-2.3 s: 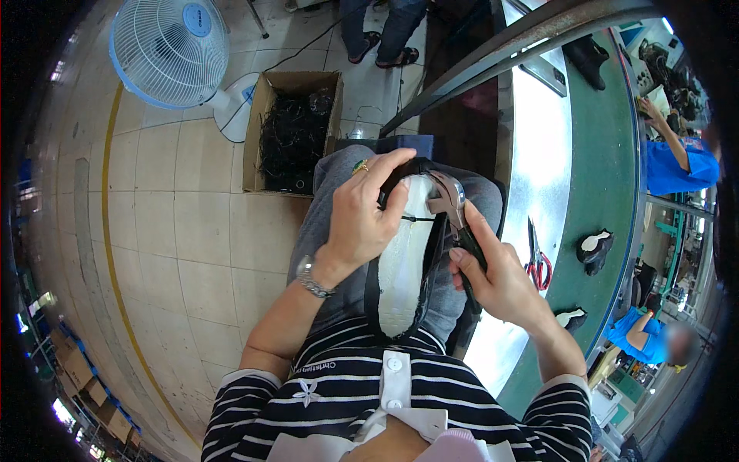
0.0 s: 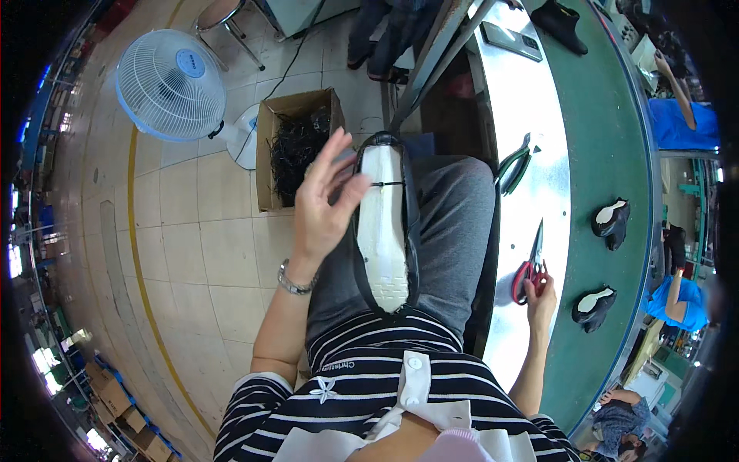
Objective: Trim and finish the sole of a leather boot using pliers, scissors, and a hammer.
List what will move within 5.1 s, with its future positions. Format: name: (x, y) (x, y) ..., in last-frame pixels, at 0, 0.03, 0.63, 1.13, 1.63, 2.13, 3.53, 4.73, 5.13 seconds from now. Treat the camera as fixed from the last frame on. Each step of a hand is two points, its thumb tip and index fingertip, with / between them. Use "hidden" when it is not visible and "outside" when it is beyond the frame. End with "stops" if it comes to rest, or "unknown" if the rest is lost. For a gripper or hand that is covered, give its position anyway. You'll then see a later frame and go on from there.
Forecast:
black leather boot with white insole: (385, 228) (385, 228) (384, 229) (390, 225) (390, 225) (437, 189) (449, 163) (445, 159) (440, 159)
green-handled lasting pliers: (517, 162) (517, 162) (517, 162) (517, 162) (517, 162) (534, 164) (562, 150) (511, 158) (505, 159)
red-handled scissors: (533, 266) (532, 267) (410, 274) (524, 252) (530, 244) stops
thin black band: (387, 184) (387, 184) (384, 181) (351, 185) hidden hidden hidden hidden hidden
left hand: (368, 175)/(349, 134) (370, 183)/(349, 140) (370, 183)/(370, 175) (336, 163)/(343, 150) (272, 129)/(259, 113) (476, 200)/(477, 166) (454, 194)/(471, 151) (459, 189)/(472, 145) (462, 182)/(465, 149)
right hand: (529, 283)/(540, 272) (526, 286)/(536, 278) (444, 272)/(409, 294) (514, 260)/(513, 262) (520, 172)/(537, 172) (536, 157)/(528, 150) (529, 176)/(537, 135) (499, 180)/(503, 138) (502, 184)/(506, 136)

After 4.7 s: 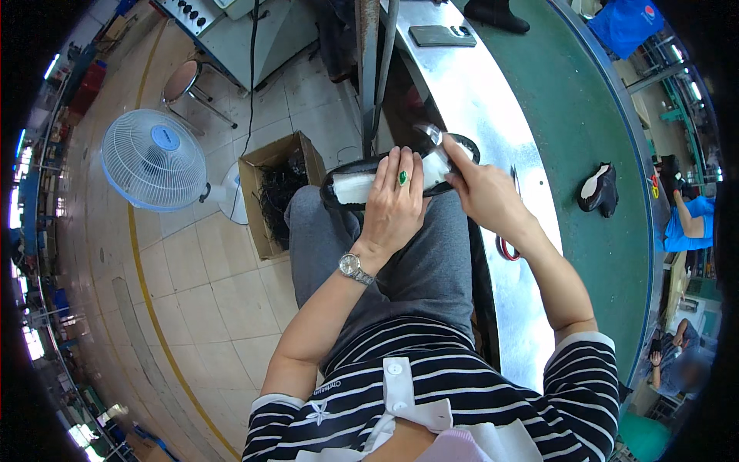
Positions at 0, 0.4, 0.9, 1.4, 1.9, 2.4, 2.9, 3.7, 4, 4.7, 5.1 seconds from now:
black leather boot with white insole: (400, 174) (394, 176) (393, 175) (390, 171) (386, 171) (385, 179) (322, 233) (362, 244) (365, 241) (361, 247) (359, 247)
green-handled lasting pliers: (445, 156) (435, 160) (414, 140) (381, 167) (367, 170) (375, 145) (362, 246) (333, 279) (338, 277) (317, 221) (298, 243)
left hand: (422, 198)/(417, 154) (420, 191)/(413, 160) (394, 193)/(387, 150) (398, 194)/(390, 162) (367, 204)/(356, 160) (355, 210)/(358, 168) (292, 235)/(292, 234) (327, 255)/(341, 228) (342, 234)/(349, 202) (346, 237)/(342, 202) (349, 243)/(347, 204)
right hand: (454, 178)/(446, 137) (457, 181)/(447, 135) (443, 174)/(435, 120) (430, 180)/(416, 130) (408, 193)/(400, 144) (407, 160)/(396, 118) (388, 262)/(375, 215) (399, 289)/(353, 254) (405, 282)/(358, 249) (383, 213)/(344, 184) (374, 229)/(326, 202)

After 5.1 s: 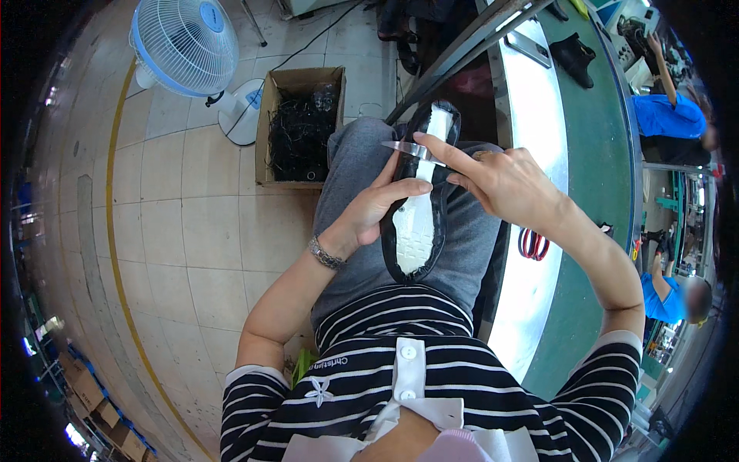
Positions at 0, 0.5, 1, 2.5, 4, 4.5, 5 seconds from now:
black leather boot with white insole: (420, 194) (422, 195) (421, 193) (419, 190) (423, 200) (439, 218) (427, 226)
green-handled lasting pliers: (433, 158) (437, 182) (435, 233) (415, 213) (523, 149) (484, 277) (479, 278)
left hand: (425, 186)/(416, 149) (428, 207)/(412, 156) (388, 196)/(407, 178) (398, 215)/(386, 175) (450, 210)/(430, 155) (420, 268)/(428, 181) (458, 215)/(430, 187)
right hand: (458, 181)/(427, 134) (452, 203)/(433, 149) (477, 246)/(413, 231) (432, 236)/(405, 187) (513, 171)/(512, 130) (478, 273)/(467, 275) (464, 276)/(485, 300)

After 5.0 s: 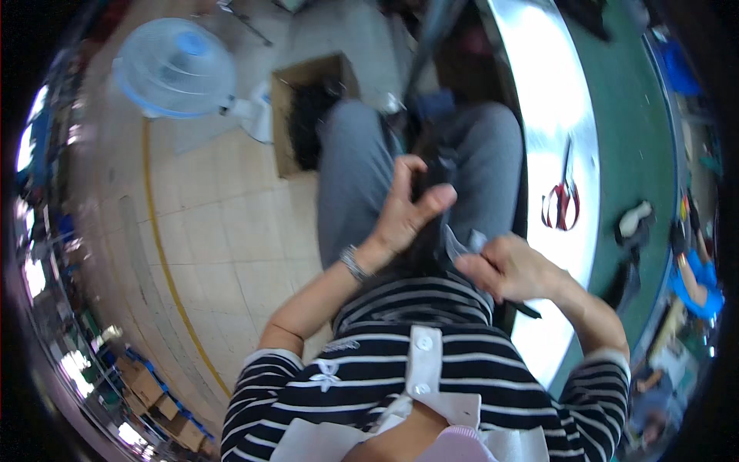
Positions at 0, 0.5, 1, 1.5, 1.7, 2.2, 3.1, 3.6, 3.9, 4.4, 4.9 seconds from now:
black leather boot with white insole: (430, 208) (435, 181) (398, 159) (552, 143) (616, 162) (638, 180) stops
green-handled lasting pliers: (483, 263) (543, 150) (551, 165) (551, 165) (551, 165) (551, 165) (551, 165) (551, 165) (546, 158) (553, 158) (490, 149)
black leather boot with white insole: (584, 16) (584, 16) (584, 16) (584, 16) (584, 16) (584, 16) (631, 60) (548, 170) (448, 169) (389, 186) (412, 161)
left hand: (451, 196)/(425, 168) (423, 169)/(441, 176) (390, 153)/(440, 146) (384, 142)/(362, 123) (356, 136)/(337, 119) (371, 133)/(352, 115) (370, 97)/(357, 83) (487, 233)/(497, 133) (434, 241)/(416, 154) (373, 167)/(387, 168) (414, 133)/(384, 102)
right hand: (459, 262)/(492, 288) (536, 152)/(540, 148) (454, 222)/(458, 165) (563, 210)/(594, 176) (627, 197)/(642, 192) (603, 97)/(606, 90) (652, 52)/(646, 62) (587, 96)/(570, 115) (543, 134)/(559, 122) (552, 154)/(555, 148) (491, 165)/(477, 118)

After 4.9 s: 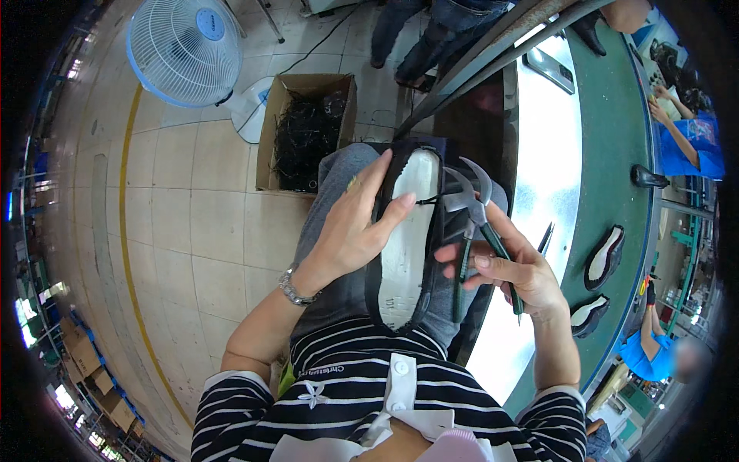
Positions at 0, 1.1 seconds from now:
green-handled lasting pliers: (478, 225) (470, 204)
left hand: (410, 201)/(385, 154) (394, 180)/(411, 165)
right hand: (479, 253)/(475, 196) (484, 231)/(472, 170)

